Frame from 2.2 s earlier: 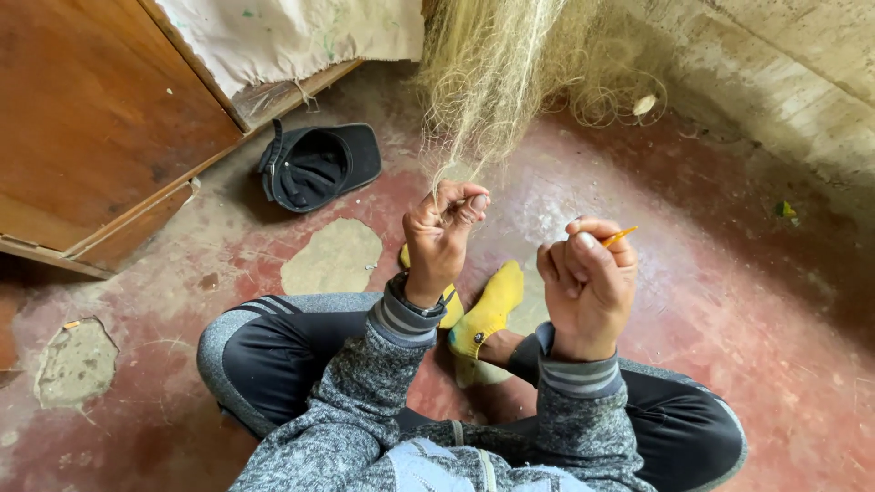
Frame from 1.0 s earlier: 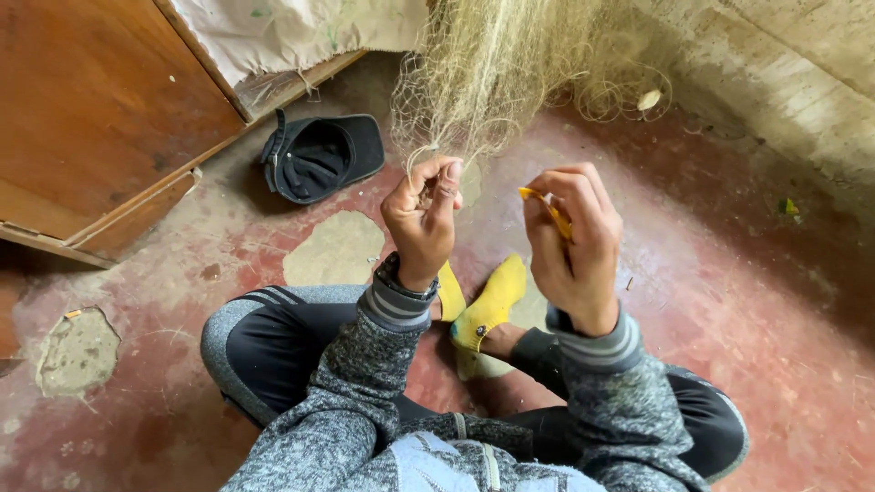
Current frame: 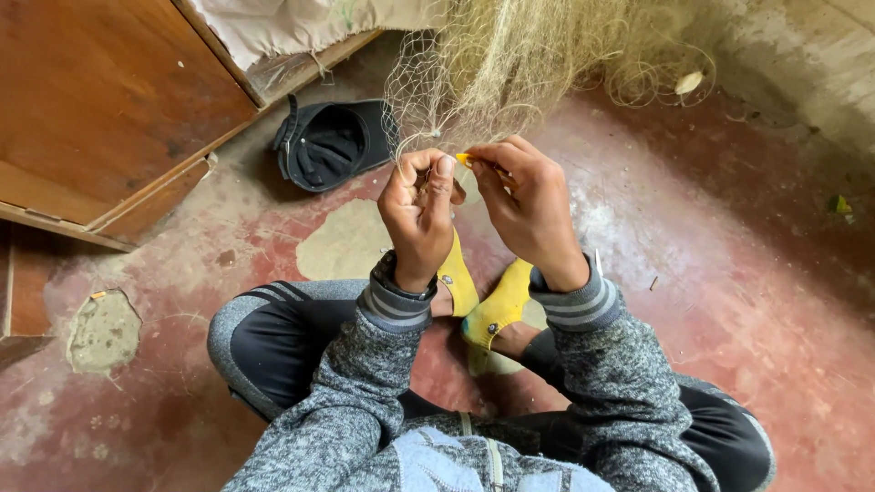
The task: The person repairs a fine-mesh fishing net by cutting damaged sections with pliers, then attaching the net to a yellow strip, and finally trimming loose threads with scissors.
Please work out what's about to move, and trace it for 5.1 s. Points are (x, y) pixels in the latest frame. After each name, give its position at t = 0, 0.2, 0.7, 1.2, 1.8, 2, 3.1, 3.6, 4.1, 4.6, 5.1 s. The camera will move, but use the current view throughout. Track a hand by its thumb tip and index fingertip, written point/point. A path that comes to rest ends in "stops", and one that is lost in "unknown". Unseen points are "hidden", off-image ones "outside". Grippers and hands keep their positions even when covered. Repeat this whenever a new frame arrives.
orange netting needle: (479, 164) (490, 166) (476, 160) (481, 151) (592, 159) (660, 109) (485, 171) (524, 152) (512, 167) (497, 215) (505, 172)
left hand: (445, 160)/(451, 167) (441, 160)/(450, 169) (445, 162)/(454, 168) (457, 165)/(461, 173) (451, 162)/(454, 175) (445, 158)/(450, 193) (450, 169)/(457, 167) stops
right hand: (476, 164)/(466, 157) (474, 160)/(470, 146) (475, 153)/(475, 112) (476, 146)/(473, 135) (588, 155)/(574, 162) (667, 103)/(662, 101) (481, 167)/(475, 168) (529, 152)/(526, 151) (497, 163)/(489, 157) (499, 212)/(485, 216) (495, 168)/(482, 161)

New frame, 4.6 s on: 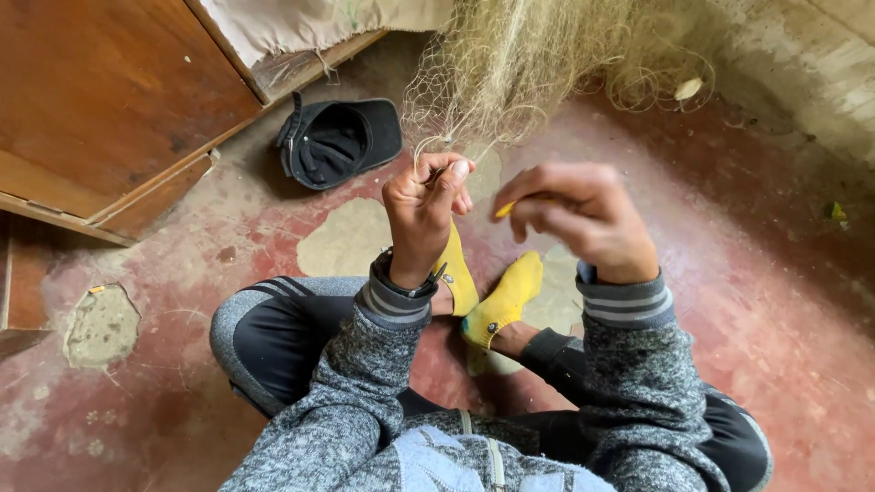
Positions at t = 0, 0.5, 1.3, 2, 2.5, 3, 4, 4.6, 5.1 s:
orange netting needle: (509, 209) (514, 167) (502, 173) (478, 167) (600, 198) (545, 219) (487, 284) (557, 214) (550, 188)
left hand: (460, 163)/(470, 165) (460, 164)/(471, 166) (463, 167)/(470, 167) (470, 167)/(474, 170) (464, 165)/(474, 168) (463, 164)/(474, 169) (471, 166)/(475, 183) (441, 151)/(456, 161) (445, 164)/(455, 166)
right hand: (510, 206)/(497, 210) (504, 164)/(492, 157) (488, 170)/(478, 164) (481, 159)/(473, 151) (604, 183)/(599, 184) (521, 219)/(512, 214) (478, 282)/(459, 272) (545, 212)/(517, 208) (531, 184)/(524, 179)

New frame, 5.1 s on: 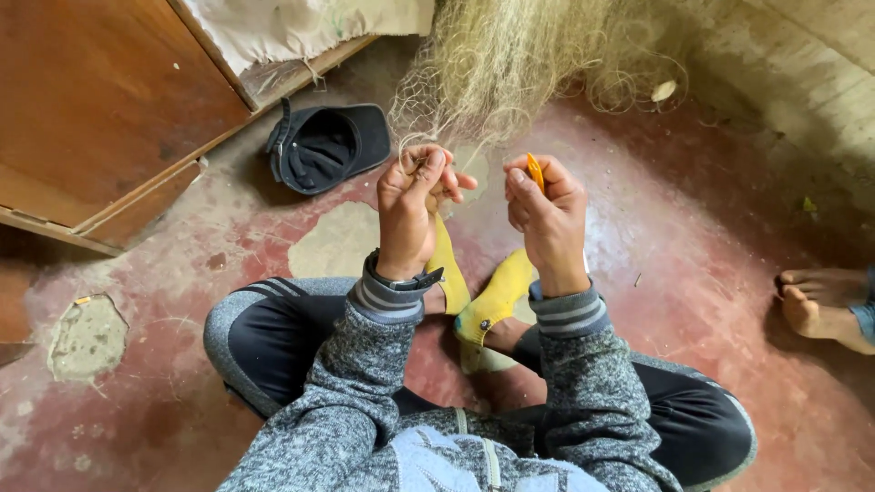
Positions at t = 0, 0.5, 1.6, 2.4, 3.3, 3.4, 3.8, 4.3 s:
orange netting needle: (536, 175) (553, 178) (565, 180) (556, 184) (569, 182) (572, 180) (571, 176) (607, 201)
left hand: (436, 153)/(446, 156) (441, 155)/(445, 151) (436, 166)/(447, 158) (417, 163)/(433, 162) (420, 181)/(447, 181) (416, 179)/(443, 181) (420, 177)/(447, 180) (428, 182)/(455, 185)
right hand: (518, 172)/(511, 167) (533, 174)/(528, 170) (546, 173)/(541, 170) (537, 178)/(533, 175) (550, 174)/(546, 170) (554, 172)/(548, 170) (558, 171)/(552, 162) (613, 193)/(593, 164)

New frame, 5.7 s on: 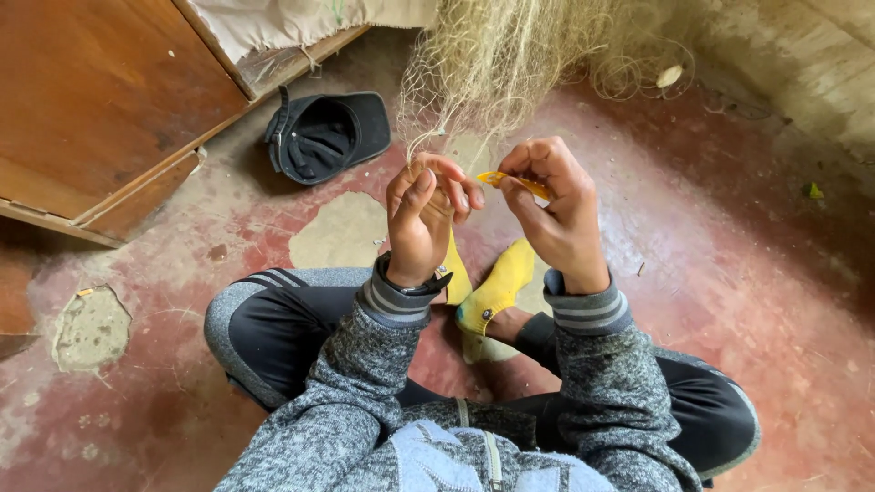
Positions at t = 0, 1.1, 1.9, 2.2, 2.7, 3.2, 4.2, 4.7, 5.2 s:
orange netting needle: (520, 184) (535, 187) (519, 190) (518, 190) (522, 192) (518, 196) (544, 191) (503, 170) (487, 140)
fine-mesh fishing net: (495, 55) (487, 56) (487, 58) (487, 57) (487, 59) (485, 56) (478, 61) (471, 64) (468, 65)
left hand: (429, 174)/(458, 174) (417, 172)/(448, 171) (420, 173)/(451, 173) (423, 175)/(454, 175) (419, 176)/(453, 176) (420, 177)/(451, 177) (450, 176)/(459, 156) (449, 164)/(458, 154) (441, 154)/(443, 162)
right hand: (507, 175)/(505, 165) (535, 185)/(525, 171) (501, 182)/(498, 180) (500, 183)/(497, 182) (501, 184)/(500, 183) (496, 186)/(493, 187) (561, 192)/(563, 184) (498, 163)/(490, 157) (507, 135)/(490, 133)

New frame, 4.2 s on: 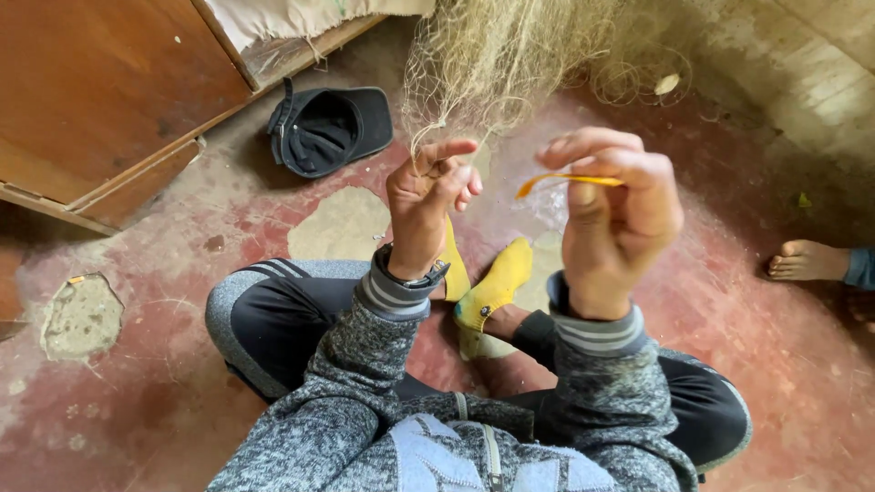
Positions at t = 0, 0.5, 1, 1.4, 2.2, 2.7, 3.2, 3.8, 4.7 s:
orange netting needle: (567, 178) (531, 155) (503, 132) (492, 138) (506, 150) (495, 149) (653, 152) (550, 174) (586, 95)
fine-mesh fishing net: (498, 55) (491, 57) (486, 58) (483, 59) (492, 59) (491, 59) (490, 62) (478, 64) (469, 64)
left hand: (464, 167)/(473, 148) (464, 155)/(472, 146) (456, 146)/(457, 154) (454, 146)/(456, 156) (455, 148)/(462, 153) (465, 152)/(466, 163) (446, 152)/(454, 174) (437, 150)/(443, 178) (439, 150)/(444, 179)
right hand: (586, 179)/(586, 172) (527, 148)/(518, 142) (523, 128)/(506, 125) (510, 134)/(489, 132) (496, 147)/(491, 129) (485, 149)/(472, 135) (666, 153)/(671, 147) (523, 187)/(518, 183) (546, 95)/(542, 107)

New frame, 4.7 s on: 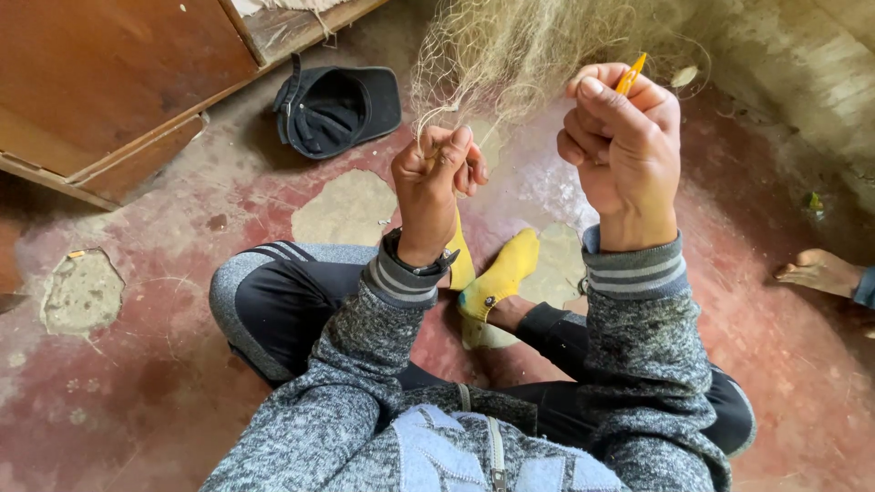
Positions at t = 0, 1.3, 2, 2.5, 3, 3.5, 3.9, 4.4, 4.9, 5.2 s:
orange netting needle: (626, 82) (620, 80) (612, 63) (572, 87) (583, 118) (561, 128) (509, 140) (506, 140) (505, 148) (545, 130)
fine-mesh fishing net: (500, 44) (503, 51) (502, 55) (494, 55) (499, 65) (497, 65) (495, 66) (505, 67) (509, 65) (502, 68)
left hand: (463, 135)/(466, 167) (462, 133)/(467, 161) (462, 128)/(472, 153) (497, 143)/(489, 127) (473, 135)/(469, 140) (468, 133)/(465, 145) (472, 136)/(470, 144) (478, 138)/(476, 148) (478, 147)/(477, 150) (480, 140)/(476, 145)
right hand: (583, 80)/(577, 93) (578, 79)/(573, 87) (572, 60)/(564, 73) (524, 89)/(523, 102) (591, 79)/(577, 113) (578, 125)/(583, 143) (525, 132)/(506, 133) (518, 131)/(505, 136) (501, 152)/(491, 120) (542, 116)/(549, 120)

